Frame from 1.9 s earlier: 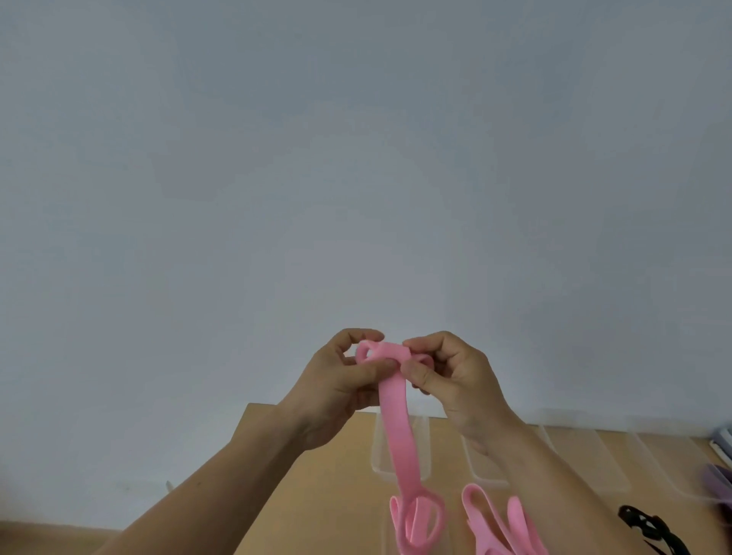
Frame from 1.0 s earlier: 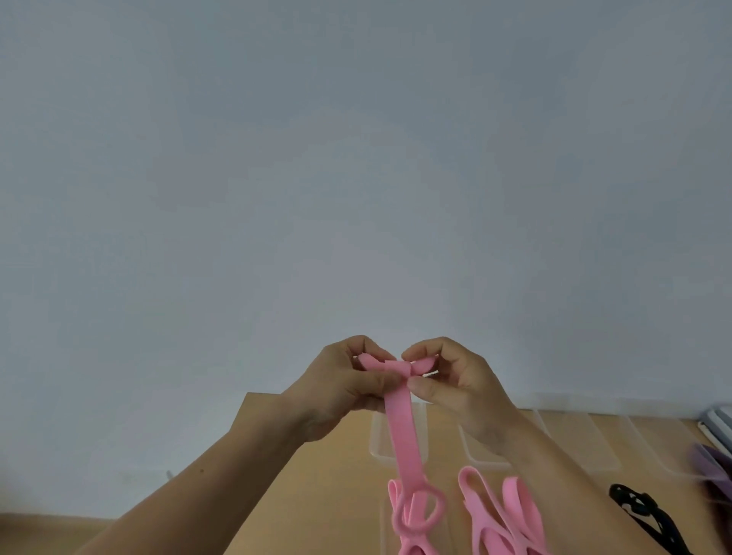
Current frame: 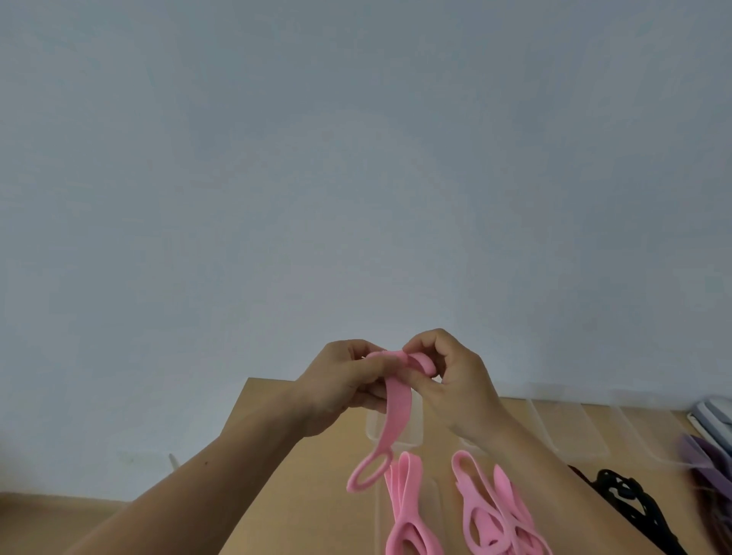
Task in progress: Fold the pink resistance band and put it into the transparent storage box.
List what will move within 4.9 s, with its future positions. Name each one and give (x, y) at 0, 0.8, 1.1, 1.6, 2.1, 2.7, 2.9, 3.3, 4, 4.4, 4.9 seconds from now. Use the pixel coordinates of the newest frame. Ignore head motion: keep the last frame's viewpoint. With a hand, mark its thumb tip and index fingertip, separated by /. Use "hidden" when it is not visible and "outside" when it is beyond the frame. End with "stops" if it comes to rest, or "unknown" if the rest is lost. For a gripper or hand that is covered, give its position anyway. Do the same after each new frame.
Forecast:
left hand: (404, 359)/(407, 374) (395, 377)/(388, 360) (404, 382)/(397, 373) (407, 373)/(395, 364) (398, 386)/(393, 366) (402, 372)/(399, 363) (399, 381)/(400, 365) (400, 392)/(397, 367) (400, 389)/(398, 369) (399, 406)/(401, 376) (397, 385)/(395, 369)
right hand: (395, 366)/(404, 354) (404, 357)/(403, 354) (403, 361)/(405, 349) (410, 366)/(409, 351) (400, 367)/(409, 357) (399, 378)/(401, 357) (407, 355)/(404, 369) (403, 367)/(410, 364) (409, 359)/(402, 366) (400, 379)/(404, 369) (400, 391)/(404, 361)

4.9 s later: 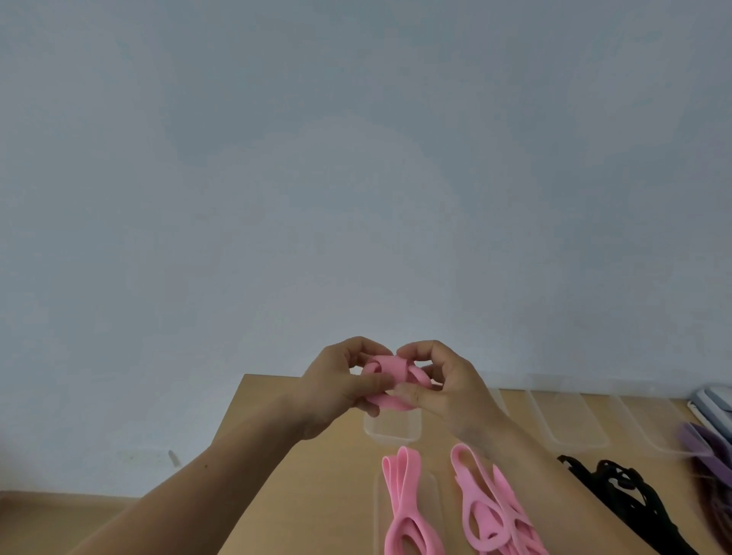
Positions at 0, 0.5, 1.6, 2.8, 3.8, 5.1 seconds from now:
pink resistance band: (395, 375) (395, 374) (392, 367) (379, 373) (387, 387) (382, 392)
left hand: (392, 382)/(390, 366) (395, 387)/(394, 358) (387, 372)/(376, 353) (365, 358)/(371, 361) (383, 385)/(378, 384) (367, 394)/(370, 388)
right hand: (395, 389)/(399, 357) (403, 362)/(401, 357) (407, 355)/(404, 350) (395, 366)/(398, 370) (390, 378)/(400, 369) (402, 399)/(399, 393)

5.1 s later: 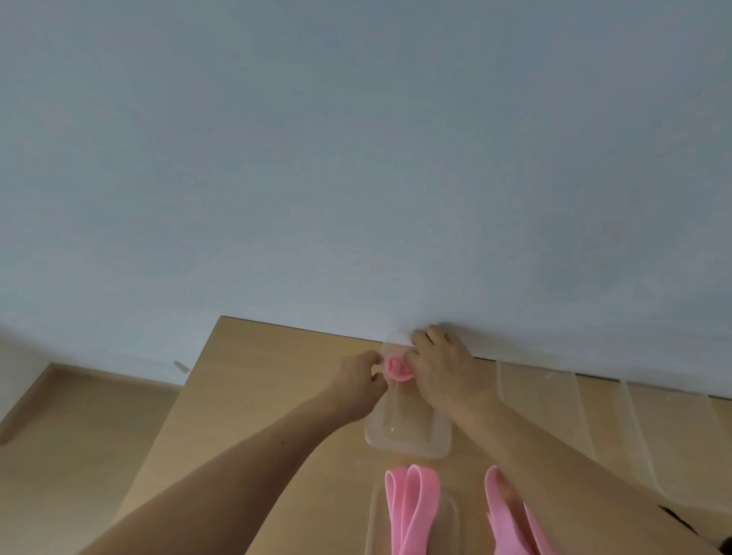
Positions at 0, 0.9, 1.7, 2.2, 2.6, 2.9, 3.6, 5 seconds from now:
pink resistance band: (398, 367) (415, 365) (401, 408) stops
pink resistance band: (419, 511) (419, 511) (419, 511) (419, 526) (411, 529) (429, 517) outside outside
left hand: (375, 373)/(382, 358) (392, 386)/(404, 354) (366, 517)/(388, 469) outside/(402, 547) outside (410, 548)/(433, 543) unknown
right hand: (427, 383)/(422, 376) (420, 398)/(422, 370) (415, 535)/(419, 541) outside outside outside unknown

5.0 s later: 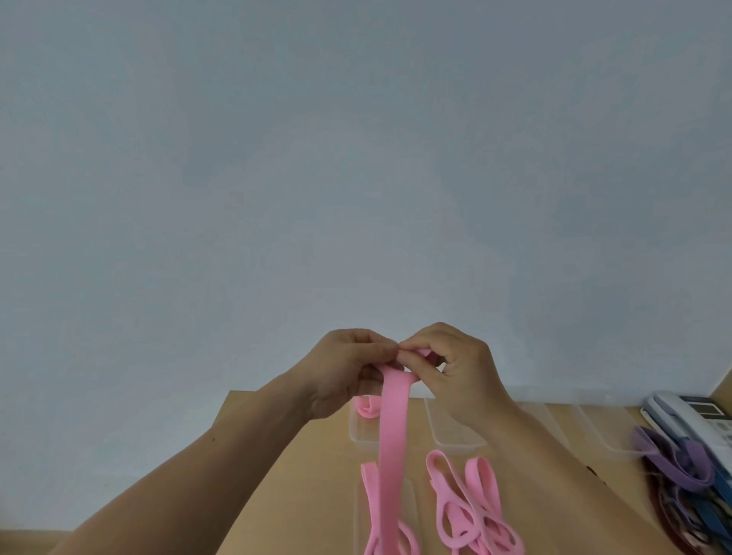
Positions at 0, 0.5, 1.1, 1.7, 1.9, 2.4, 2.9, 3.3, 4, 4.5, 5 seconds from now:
pink resistance band: (395, 429) (393, 382) (392, 421) (397, 416) (389, 420) (389, 397) (378, 401) (381, 390) (386, 391) (384, 397) (397, 403)
left hand: (393, 355)/(399, 361) (392, 353)/(385, 330) (394, 356)/(390, 366) (394, 369)/(393, 358) (394, 368)/(389, 353) (387, 372)/(384, 360) (381, 361)/(379, 352) (386, 361)/(375, 347) (383, 369)/(380, 356) (383, 369)/(377, 362) (390, 363)/(389, 361)
right hand: (403, 354)/(400, 352) (399, 346)/(402, 343) (403, 363)/(402, 359) (408, 348)/(401, 360) (398, 353)/(395, 350) (385, 364)/(386, 349) (391, 341)/(390, 348) (381, 350)/(391, 349) (386, 371)/(391, 344) (388, 354)/(387, 357) (391, 375)/(395, 355)

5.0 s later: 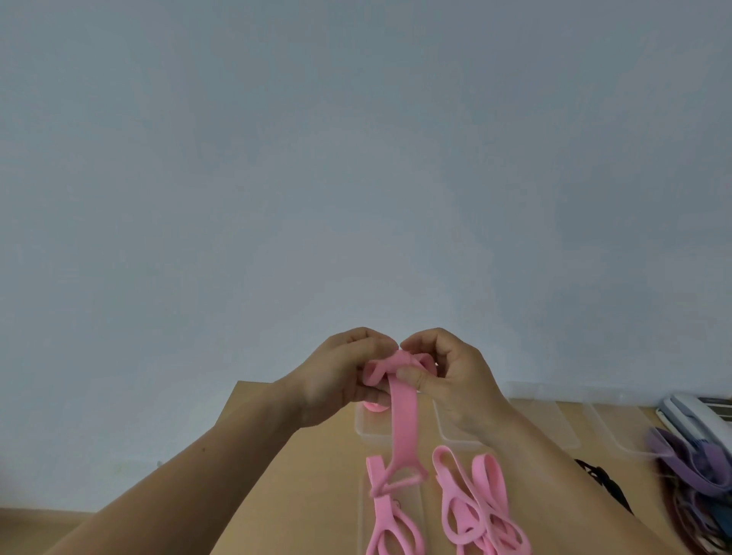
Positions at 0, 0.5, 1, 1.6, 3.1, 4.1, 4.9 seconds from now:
left hand: (396, 357)/(395, 355) (399, 368)/(395, 351) (415, 380)/(401, 360) (405, 375)/(398, 359) (407, 385)/(400, 363) (406, 392)/(402, 371) (400, 370)/(412, 386)
right hand: (396, 369)/(402, 349) (406, 352)/(404, 357) (411, 369)/(415, 364) (411, 371)/(409, 344) (406, 355)/(405, 378) (403, 363)/(403, 358) (402, 392)/(407, 366)

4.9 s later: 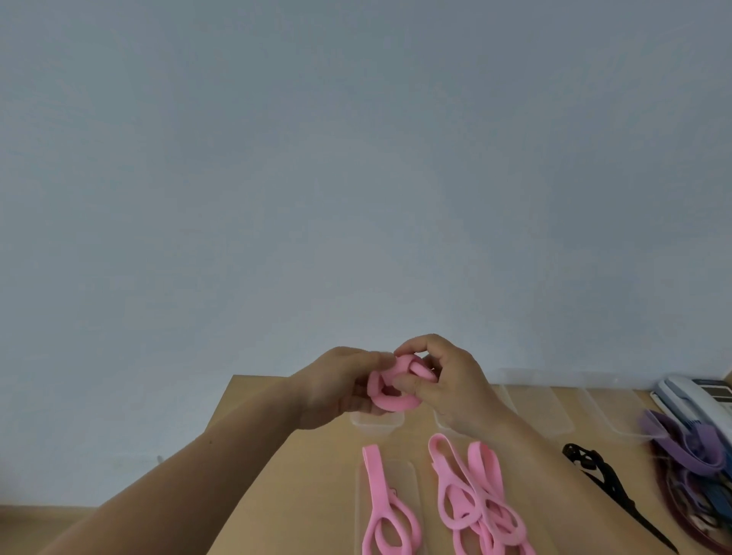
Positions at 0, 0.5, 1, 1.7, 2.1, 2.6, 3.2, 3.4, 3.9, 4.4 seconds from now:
pink resistance band: (400, 378) (393, 354) (394, 358) (415, 384) (389, 401) (374, 395) (366, 403) (364, 403) (373, 404) (373, 401)
left hand: (390, 360)/(403, 376) (393, 366)/(390, 343) (383, 351)/(400, 357) (412, 371)/(424, 379) (377, 400)/(378, 398) (366, 393)/(357, 394) (352, 403)/(347, 391) (350, 405)/(349, 394) (356, 417)/(359, 407) (357, 419)/(359, 402)
right hand: (393, 383)/(396, 356) (410, 369)/(406, 347) (417, 361)/(409, 348) (421, 406)/(415, 368) (400, 415)/(400, 398) (379, 408)/(385, 394) (384, 415)/(380, 403) (386, 418)/(378, 402) (381, 417)/(378, 399) (383, 412)/(384, 405)

